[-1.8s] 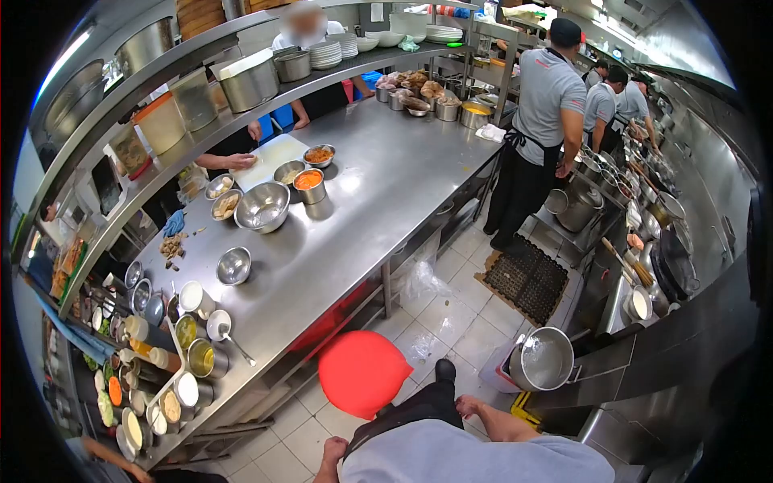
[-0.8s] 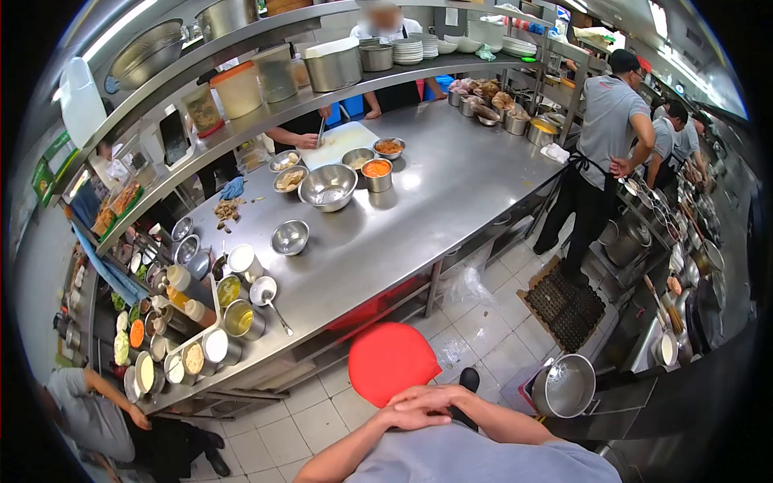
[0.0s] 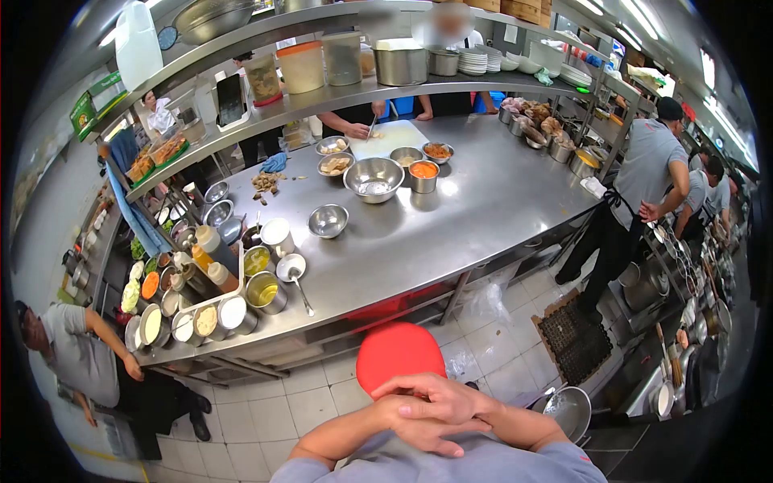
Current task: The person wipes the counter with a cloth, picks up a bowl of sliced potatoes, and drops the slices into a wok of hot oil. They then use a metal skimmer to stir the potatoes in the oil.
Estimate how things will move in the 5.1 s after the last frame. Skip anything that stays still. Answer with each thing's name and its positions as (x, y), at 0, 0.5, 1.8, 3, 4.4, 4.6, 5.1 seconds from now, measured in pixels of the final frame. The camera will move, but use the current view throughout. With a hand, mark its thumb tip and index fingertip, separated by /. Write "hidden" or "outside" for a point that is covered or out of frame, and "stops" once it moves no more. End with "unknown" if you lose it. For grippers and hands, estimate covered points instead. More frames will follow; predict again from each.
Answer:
left hand: (450, 450)/(475, 425) (441, 444)/(465, 449) (454, 428)/(443, 416) (469, 426)/(460, 387) (480, 437)/(498, 405) (479, 444)/(499, 408) (497, 455)/(522, 430)
right hand: (417, 414)/(384, 388) (473, 440)/(458, 457) (425, 432)/(416, 425) (433, 395)/(419, 396) (445, 391)/(435, 402) (458, 386)/(446, 397) (509, 397)/(493, 403)

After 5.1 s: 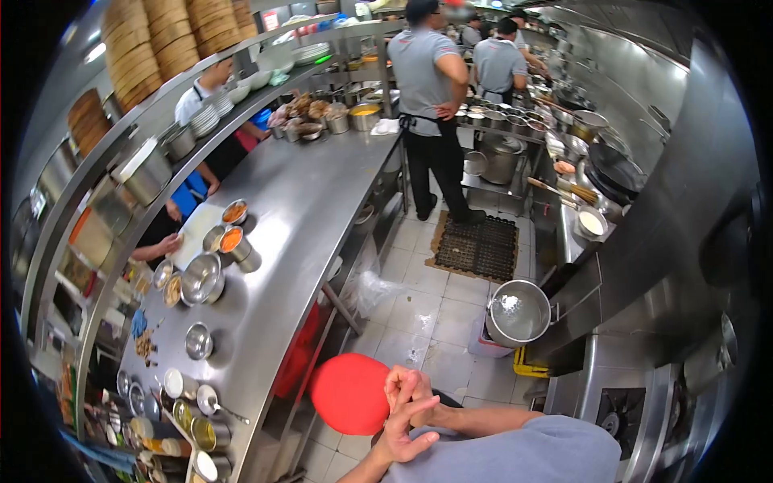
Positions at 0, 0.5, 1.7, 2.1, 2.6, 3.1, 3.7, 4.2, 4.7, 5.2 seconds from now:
left hand: (437, 431)/(434, 399) (483, 403)/(490, 399) outside outside outside outside outside outside outside outside
right hand: (400, 381)/(396, 393) (510, 363)/(500, 372) outside outside outside outside outside outside outside outside

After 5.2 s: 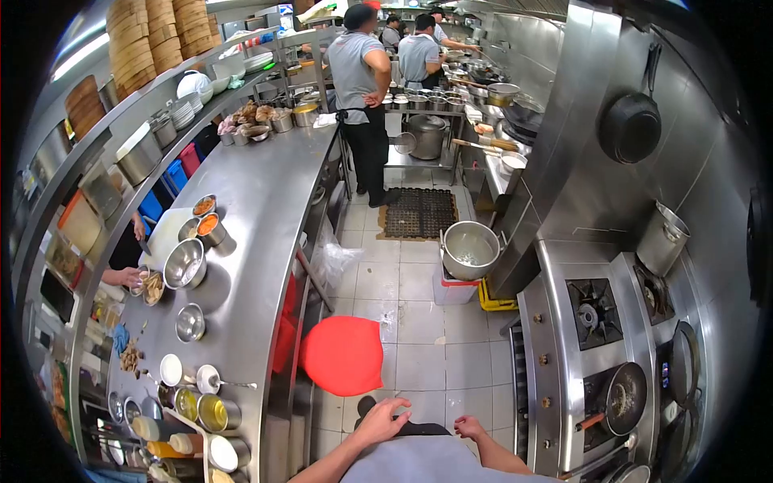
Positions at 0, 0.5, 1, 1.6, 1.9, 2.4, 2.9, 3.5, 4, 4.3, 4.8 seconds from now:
left hand: (409, 412)/(407, 403) (336, 380)/(334, 371) (283, 366)/(275, 357) (277, 361)/(272, 352) (281, 363)/(274, 354) stops
right hand: (456, 422)/(456, 419) (437, 399)/(437, 398) (415, 381)/(416, 381) (434, 375)/(433, 375) (440, 376)/(439, 376) (442, 381)/(443, 381) (444, 384)/(444, 384) (447, 401)/(449, 401) (448, 406)/(449, 405) (450, 403)/(450, 404) (453, 391)/(453, 391)

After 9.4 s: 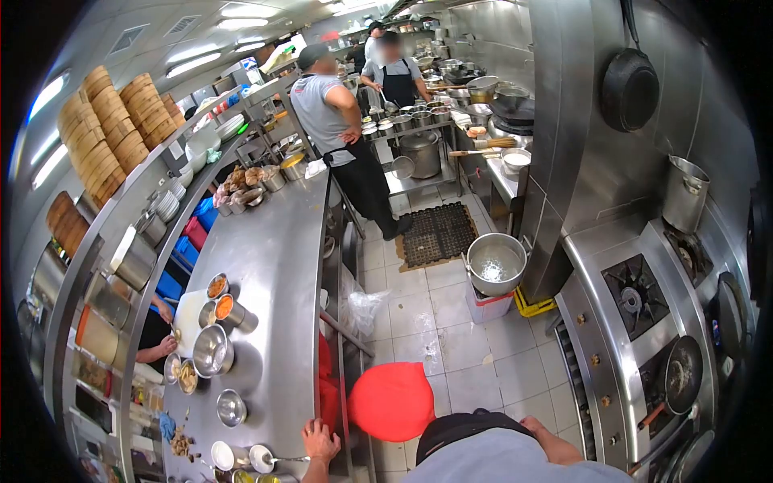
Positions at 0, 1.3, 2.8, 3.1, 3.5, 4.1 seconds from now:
left hand: (335, 433)/(326, 425) (334, 433)/(326, 425) (334, 433)/(326, 425) (334, 433)/(326, 424) (333, 433)/(325, 424) (361, 440)/(354, 437)
right hand: (514, 424)/(518, 426) (517, 425)/(519, 426) (521, 429)/(522, 430) (528, 437)/(532, 437) (528, 430)/(530, 432) (524, 440)/(530, 441)

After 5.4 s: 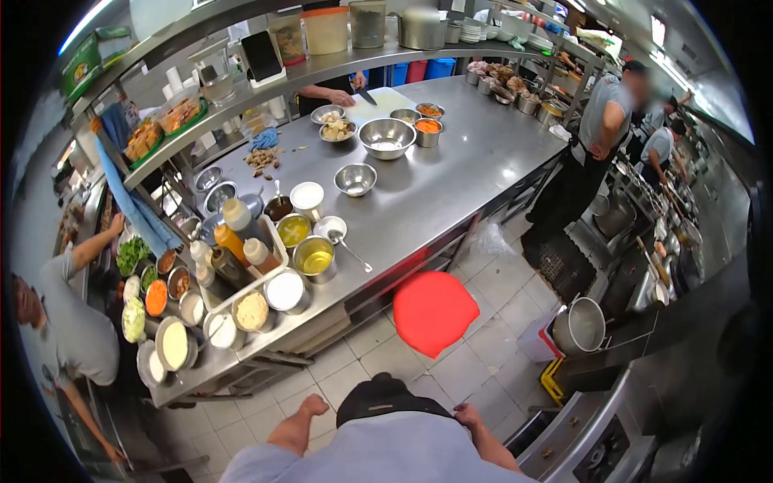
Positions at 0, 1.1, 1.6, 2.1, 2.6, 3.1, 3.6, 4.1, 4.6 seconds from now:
left hand: (324, 408)/(322, 407) (425, 429)/(430, 428) (387, 421)/(393, 421) (394, 430)/(401, 428) (429, 422)/(434, 421) (468, 424)/(470, 425) (468, 414)/(468, 414) (450, 397)/(450, 393) (440, 390)/(446, 385)
right hand: (456, 413)/(454, 407) (406, 405)/(404, 413) (378, 395)/(375, 400) (382, 403)/(379, 413) (422, 394)/(415, 406) (466, 396)/(455, 405) (468, 384)/(457, 392) (457, 374)/(448, 374) (450, 380)/(455, 373)

